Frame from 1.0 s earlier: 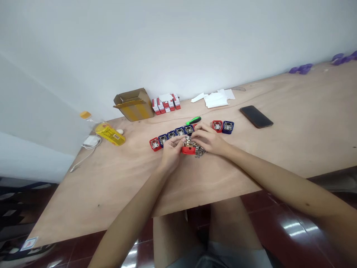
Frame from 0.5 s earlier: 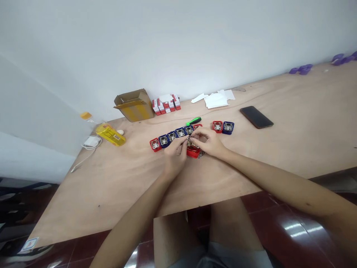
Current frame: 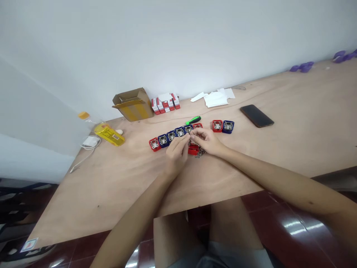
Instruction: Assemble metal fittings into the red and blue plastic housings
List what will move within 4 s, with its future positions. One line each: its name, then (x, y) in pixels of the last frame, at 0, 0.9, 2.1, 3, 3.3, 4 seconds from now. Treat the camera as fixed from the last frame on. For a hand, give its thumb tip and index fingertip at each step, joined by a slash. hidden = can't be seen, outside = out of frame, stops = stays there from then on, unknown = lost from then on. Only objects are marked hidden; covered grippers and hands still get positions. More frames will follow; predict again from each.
red plastic housing with metal fittings: (193, 149) (184, 142) (184, 144) (194, 152) stops
left hand: (187, 142)/(193, 137) (178, 133)/(178, 131) (179, 134)/(179, 132) (193, 141)/(192, 140) stops
right hand: (189, 135)/(191, 139) (203, 136)/(199, 143) (199, 138)/(197, 140) (192, 143)/(190, 144) stops

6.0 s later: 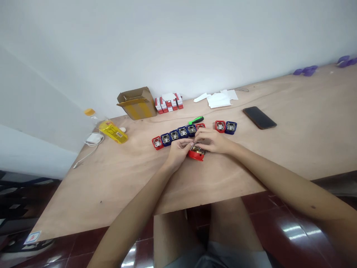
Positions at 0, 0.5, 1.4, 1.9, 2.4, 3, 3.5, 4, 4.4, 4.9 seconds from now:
right hand: (196, 145)/(195, 145) (196, 144)/(192, 145) (198, 141)/(190, 140) (198, 141)/(188, 138) (197, 141)/(189, 139) (197, 142)/(189, 141) (197, 142)/(190, 140) (196, 140)/(194, 141) stops

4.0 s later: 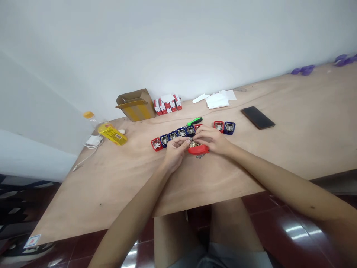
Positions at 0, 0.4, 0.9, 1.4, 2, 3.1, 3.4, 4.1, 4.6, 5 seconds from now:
red plastic housing with metal fittings: (197, 148) (199, 149) (198, 148) (198, 148) (198, 148) (189, 142) (191, 139) (193, 139) (192, 139) (196, 140)
left hand: (192, 141)/(190, 139) (194, 142)/(192, 139) (195, 144)/(193, 140) (193, 144)/(194, 140) (193, 143)/(194, 140) (183, 136)/(180, 132) (187, 142)/(185, 130) (193, 145)/(192, 139) (196, 146)/(190, 133) (197, 149)/(191, 131)
right hand: (195, 141)/(193, 142) (194, 142)/(195, 141) (194, 140)/(194, 143) (195, 140)/(195, 142) (194, 141)/(195, 142) (194, 149)/(192, 140) (194, 144)/(193, 141) (194, 143)/(190, 135) (195, 145)/(190, 144) (199, 147)/(192, 139)

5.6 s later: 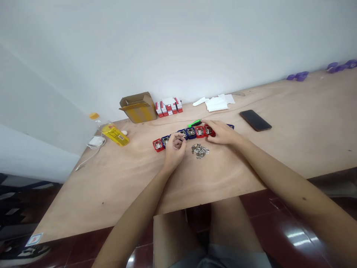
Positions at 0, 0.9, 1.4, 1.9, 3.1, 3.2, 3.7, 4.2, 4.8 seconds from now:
red plastic housing with metal fittings: (200, 132) (196, 134) (192, 141) (191, 141) (196, 154) (197, 154) (182, 145) (186, 148) (186, 148)
left hand: (188, 140)/(183, 137) (192, 145)/(190, 132) (196, 149)/(194, 132) (198, 150)/(192, 133) (196, 144)/(195, 142) (196, 144)/(195, 143) (180, 133)/(179, 135) (184, 136)/(183, 136) (184, 136)/(183, 137)
right hand: (208, 137)/(201, 121) (198, 142)/(197, 134) (198, 149)/(195, 140) (197, 144)/(192, 138) (194, 142)/(196, 146) (195, 142)/(196, 146) (203, 138)/(198, 143) (201, 144)/(198, 146) (197, 146)/(194, 146)

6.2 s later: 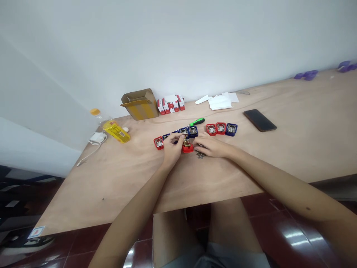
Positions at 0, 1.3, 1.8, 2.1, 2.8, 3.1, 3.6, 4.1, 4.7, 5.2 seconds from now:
red plastic housing with metal fittings: (187, 147) (187, 146) (188, 147) (187, 146) (190, 148) (193, 149) (194, 151) (196, 153) (194, 153) (197, 151)
left hand: (185, 135)/(185, 135) (185, 134)/(184, 135) (185, 135)/(185, 136) (185, 135)/(184, 136) (189, 137)/(187, 136) (193, 138)/(191, 138) (193, 139)/(193, 138) (195, 141)/(195, 138) stops
right hand: (194, 148)/(195, 150) (207, 148)/(210, 146) (210, 147)/(209, 147) (209, 147)/(209, 146) (196, 140)/(197, 136) (194, 139)/(195, 135) (194, 141)/(194, 137) (194, 142)/(195, 140) stops

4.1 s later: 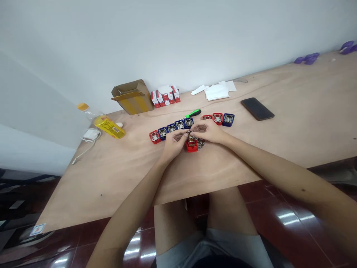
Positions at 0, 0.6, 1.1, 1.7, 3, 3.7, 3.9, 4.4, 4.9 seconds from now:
red plastic housing with metal fittings: (192, 145) (190, 145) (193, 144) (185, 140) (180, 136) (187, 143) (187, 144) (186, 143) (193, 140)
left hand: (191, 134)/(191, 131) (190, 133)/(191, 130) (192, 134)/(191, 132) (184, 129)/(182, 128) (176, 125)/(175, 124) (187, 130)/(185, 129) stops
right hand: (190, 135)/(191, 133) (191, 135)/(191, 135) (190, 134)/(192, 134) (200, 130)/(195, 134) (187, 140)/(188, 141) (190, 127)/(190, 125) (190, 130)/(189, 127) stops

